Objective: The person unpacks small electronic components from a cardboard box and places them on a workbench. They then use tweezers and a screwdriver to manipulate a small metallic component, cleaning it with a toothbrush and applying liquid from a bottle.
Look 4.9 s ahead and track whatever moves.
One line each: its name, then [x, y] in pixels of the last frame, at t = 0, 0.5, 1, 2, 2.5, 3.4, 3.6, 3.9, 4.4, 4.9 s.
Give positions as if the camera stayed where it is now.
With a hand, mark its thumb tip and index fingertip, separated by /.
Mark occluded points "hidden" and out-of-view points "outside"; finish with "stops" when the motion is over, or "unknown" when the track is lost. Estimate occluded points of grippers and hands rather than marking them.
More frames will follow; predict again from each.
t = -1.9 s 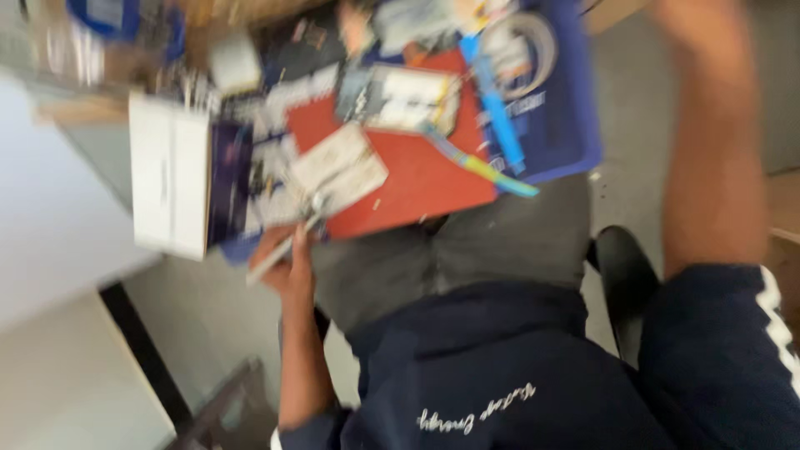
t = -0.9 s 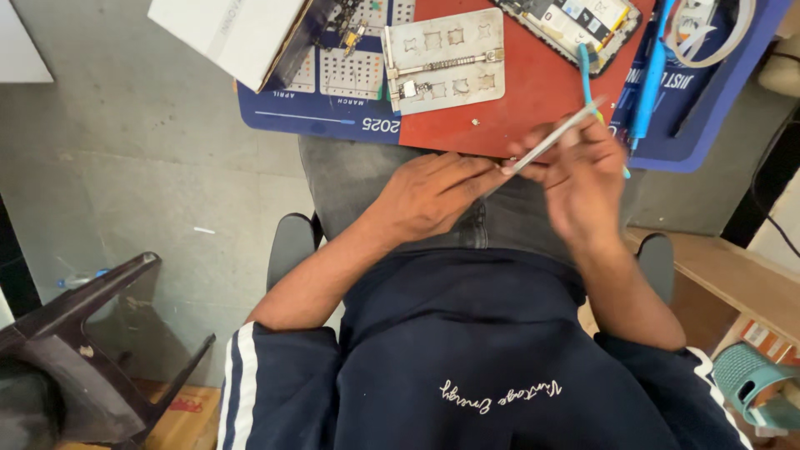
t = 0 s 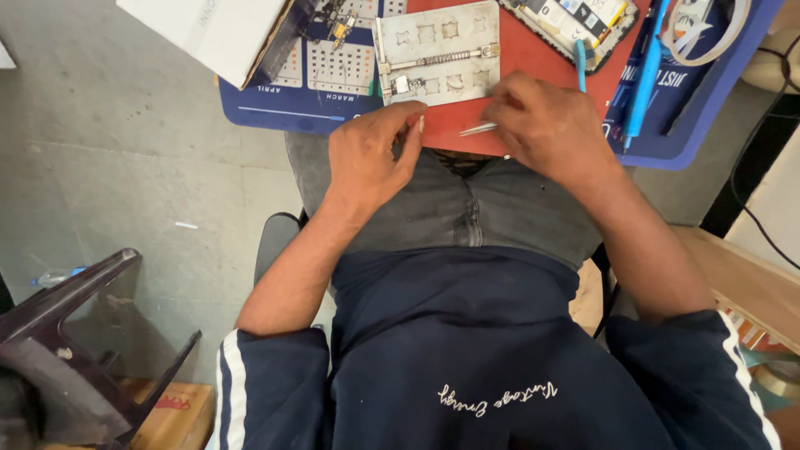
metal tweezers: [488, 127] [574, 112] [557, 132] [576, 157] [552, 160] [569, 152] [563, 150] [583, 162] [579, 154] [582, 172]
tiny metallic component: [503, 121] [503, 121] [503, 121] [503, 121] [503, 121] [503, 121] [503, 121] [503, 121] [512, 124] [521, 127]
left hand: [419, 121]/[422, 109] [433, 131]/[439, 119] [452, 172]/[481, 120] [445, 172]/[480, 119] [451, 170]/[480, 122] unknown
right hand: [488, 116]/[480, 110] [562, 122]/[562, 95] [576, 162]/[564, 129] [578, 163]/[578, 148] [547, 182]/[551, 162] [580, 175]/[574, 150] [568, 181]/[564, 150] [586, 175]/[586, 153] [576, 183]/[571, 136] [592, 200]/[586, 134]

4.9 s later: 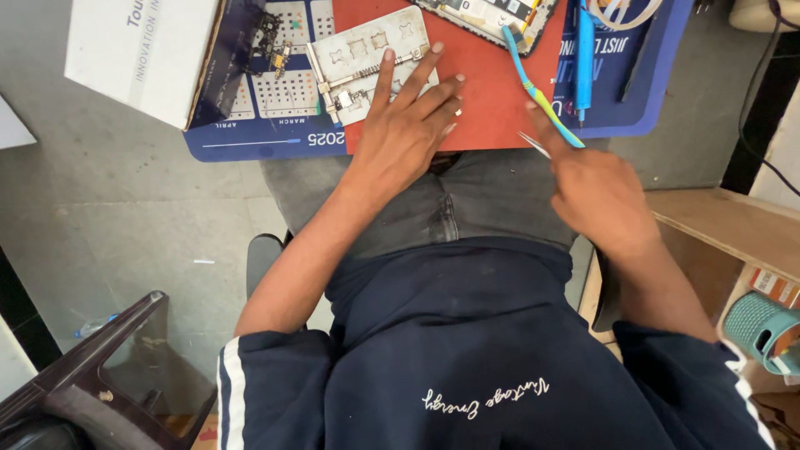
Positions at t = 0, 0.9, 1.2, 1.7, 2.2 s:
metal tweezers: [539, 148] [494, 196] [496, 206] [493, 202] [485, 199]
tiny metallic component: [458, 112] [459, 130] [460, 137] stops
left hand: [457, 123]/[462, 96] [463, 121]/[469, 111] [460, 126]/[471, 120] [459, 136]/[468, 128] [462, 139]/[470, 127]
right hand: [554, 173]/[535, 108] [489, 192]/[471, 179] [498, 198]/[470, 196] [493, 193]/[469, 192] [483, 196]/[468, 189]

